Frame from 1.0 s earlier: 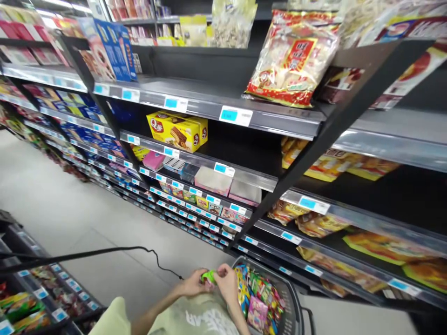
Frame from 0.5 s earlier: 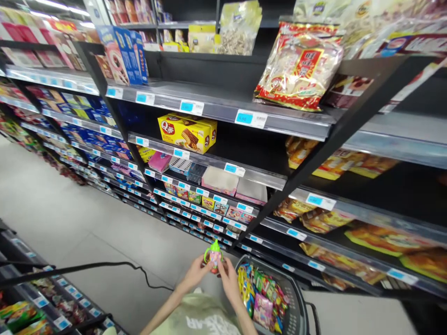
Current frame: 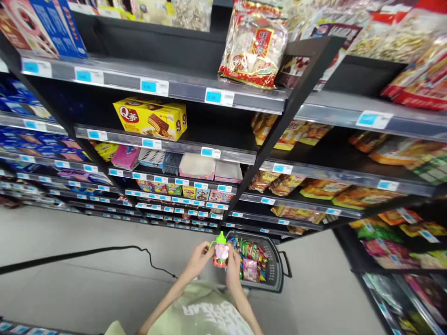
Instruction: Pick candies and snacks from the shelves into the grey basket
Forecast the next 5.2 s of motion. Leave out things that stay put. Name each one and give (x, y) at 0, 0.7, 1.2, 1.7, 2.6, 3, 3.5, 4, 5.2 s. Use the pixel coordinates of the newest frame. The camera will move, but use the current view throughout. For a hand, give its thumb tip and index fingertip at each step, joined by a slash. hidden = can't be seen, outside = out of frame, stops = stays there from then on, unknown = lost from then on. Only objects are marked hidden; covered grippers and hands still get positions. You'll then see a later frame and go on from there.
green-capped candy bottle: (221, 251) (209, 262) (212, 262) (217, 261) (221, 263) (216, 251) (217, 257) (215, 258) (211, 281)
left hand: (215, 248)/(211, 255) (201, 253)/(197, 266) (207, 258)/(206, 263) (209, 257)/(206, 254) (209, 261)/(208, 258) (213, 267)/(209, 248) (207, 266)/(221, 262) unknown
right hand: (227, 246)/(222, 254) (215, 256)/(213, 268) unknown

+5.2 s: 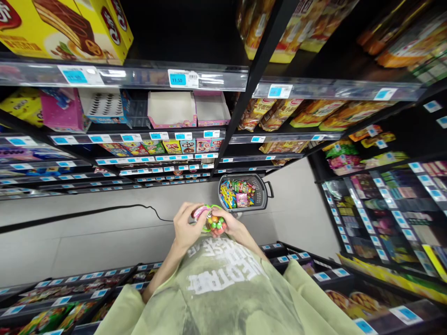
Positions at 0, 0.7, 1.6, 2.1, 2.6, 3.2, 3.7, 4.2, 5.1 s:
green-capped candy bottle: (212, 221) (219, 203) (219, 205) (216, 214) (211, 205) (198, 202) (200, 204) (200, 202) (230, 187)
left hand: (205, 212)/(204, 205) (214, 222)/(209, 213) (218, 227)/(210, 217) (213, 219)/(217, 211) (210, 211)/(210, 202) (200, 203)/(195, 194) (202, 205)/(196, 196) (201, 206)/(197, 196) (203, 205)/(206, 202)
right hand: (211, 212)/(206, 219) (226, 193)/(222, 188) (226, 191)/(220, 190) (218, 203)/(211, 207) (211, 203)/(210, 213) (206, 207)/(205, 203) (208, 204)/(205, 205) (200, 214)/(204, 200) (233, 193)/(230, 200)

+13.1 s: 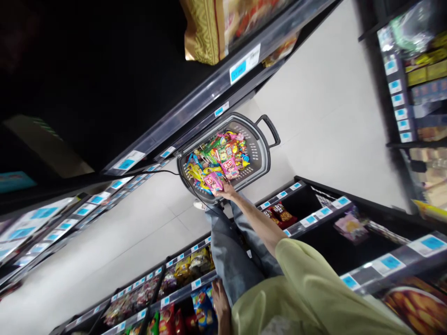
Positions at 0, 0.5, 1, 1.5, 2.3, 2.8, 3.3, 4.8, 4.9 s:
pink cartoon snack box: (214, 183) (200, 224) (170, 313) outside hidden hidden hidden hidden hidden

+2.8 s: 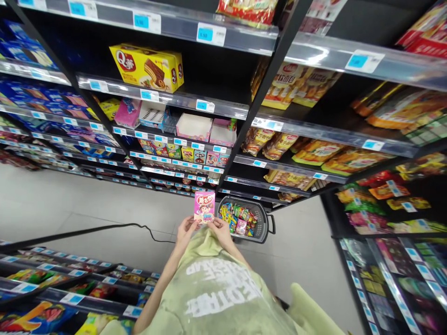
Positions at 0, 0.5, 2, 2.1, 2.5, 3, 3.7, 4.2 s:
pink cartoon snack box: (204, 206) (204, 206) (186, 215) (186, 215) (187, 215) (185, 215) (202, 210) (200, 211)
right hand: (208, 223)/(207, 219) (210, 222)/(210, 219) (197, 240)/(190, 240) (197, 240)/(190, 240) (198, 239)/(191, 239) (200, 236)/(194, 230) (206, 227)/(204, 219) (207, 226)/(205, 217)

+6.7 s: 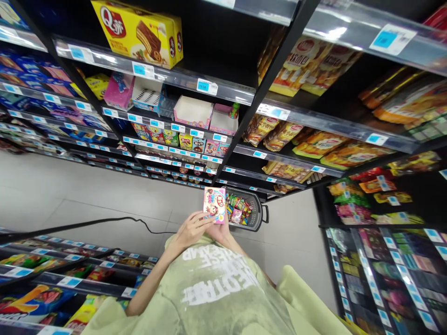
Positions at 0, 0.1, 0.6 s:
left hand: (206, 228)/(215, 223) (205, 227)/(215, 223) (203, 226)/(207, 216)
right hand: (220, 209)/(204, 212) (221, 207)/(206, 210) (207, 215)/(205, 208)

